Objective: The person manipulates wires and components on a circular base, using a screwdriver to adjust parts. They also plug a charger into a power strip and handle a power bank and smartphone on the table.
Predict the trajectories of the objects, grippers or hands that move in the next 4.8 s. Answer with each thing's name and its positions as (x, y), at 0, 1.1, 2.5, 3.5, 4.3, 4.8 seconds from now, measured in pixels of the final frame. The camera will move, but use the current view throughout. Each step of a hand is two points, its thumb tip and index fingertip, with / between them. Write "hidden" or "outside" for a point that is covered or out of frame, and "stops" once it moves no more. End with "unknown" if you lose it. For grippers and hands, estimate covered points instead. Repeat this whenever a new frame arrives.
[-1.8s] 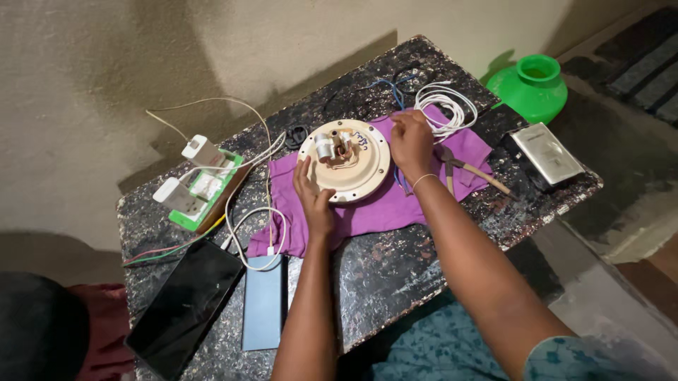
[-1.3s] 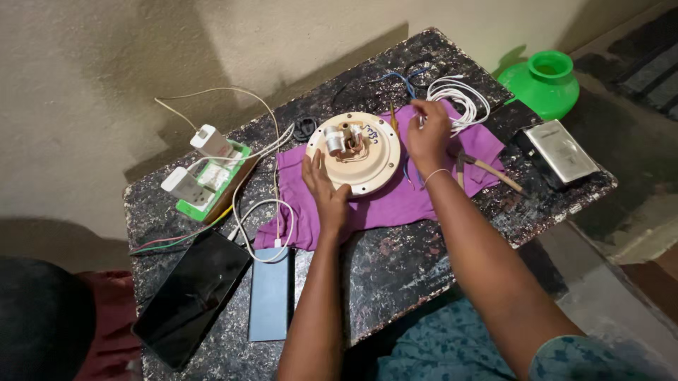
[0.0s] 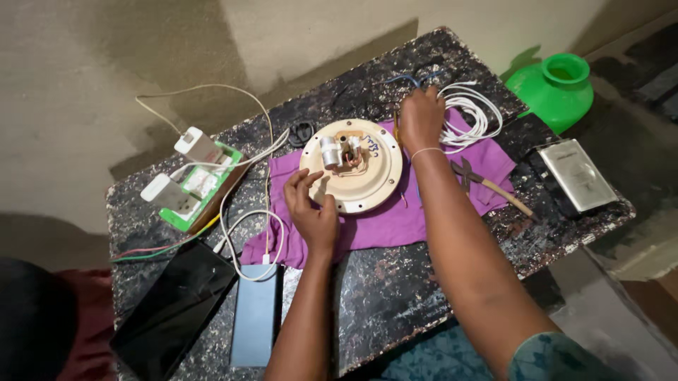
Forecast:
black wired earphones: (426, 87) (416, 75) (342, 241) (341, 237) (340, 241) (342, 244)
left hand: (323, 197)/(320, 176) (317, 192)/(314, 176) (310, 184)/(309, 177) (317, 185)/(306, 169) (311, 184)/(307, 174) (309, 183)/(306, 172)
right hand: (411, 112)/(409, 110) (546, 1)/(513, 21) (322, 184)/(309, 163) (319, 178)/(315, 166) (322, 181)/(314, 174) (320, 182)/(314, 172)

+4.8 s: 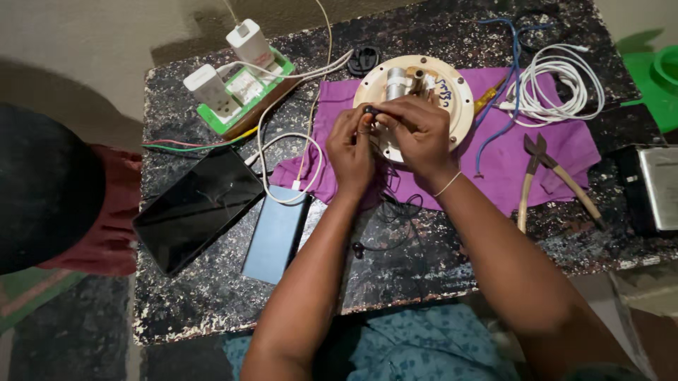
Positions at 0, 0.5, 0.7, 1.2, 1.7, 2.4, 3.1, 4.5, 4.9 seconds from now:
left hand: (368, 116)/(368, 103) (361, 116)/(369, 127) (357, 121)/(375, 136) (367, 122)/(378, 129) (378, 123)/(376, 117) (367, 122)/(371, 119) (373, 124)/(374, 119) (370, 121)/(367, 102) (375, 121)/(369, 104)
right hand: (382, 118)/(379, 104) (379, 123)/(382, 116) (375, 135)/(378, 120) (378, 123)/(379, 121) (384, 112)/(387, 126) (371, 123)/(371, 115) (374, 116)/(384, 122) (378, 119)/(382, 109) (380, 119)/(383, 113)

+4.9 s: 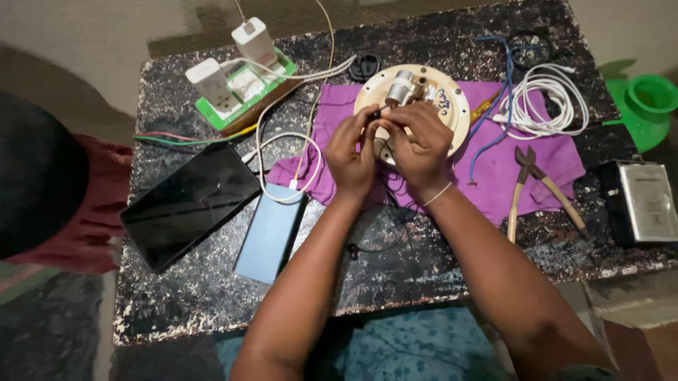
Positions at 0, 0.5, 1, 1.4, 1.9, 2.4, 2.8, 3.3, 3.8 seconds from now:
left hand: (378, 122)/(373, 105) (374, 121)/(370, 106) (375, 122)/(377, 102) (378, 119)/(382, 102) (375, 118)/(384, 114) (366, 115)/(377, 106) (365, 115)/(377, 108) (371, 113)/(377, 100) (381, 120)/(381, 108)
right hand: (385, 119)/(388, 114) (381, 115)/(395, 112) (374, 124)/(388, 119) (380, 118)/(387, 113) (382, 117)/(387, 116) (390, 112)/(388, 95) (393, 114)/(389, 93) (390, 112)/(389, 97) (390, 112)/(392, 103)

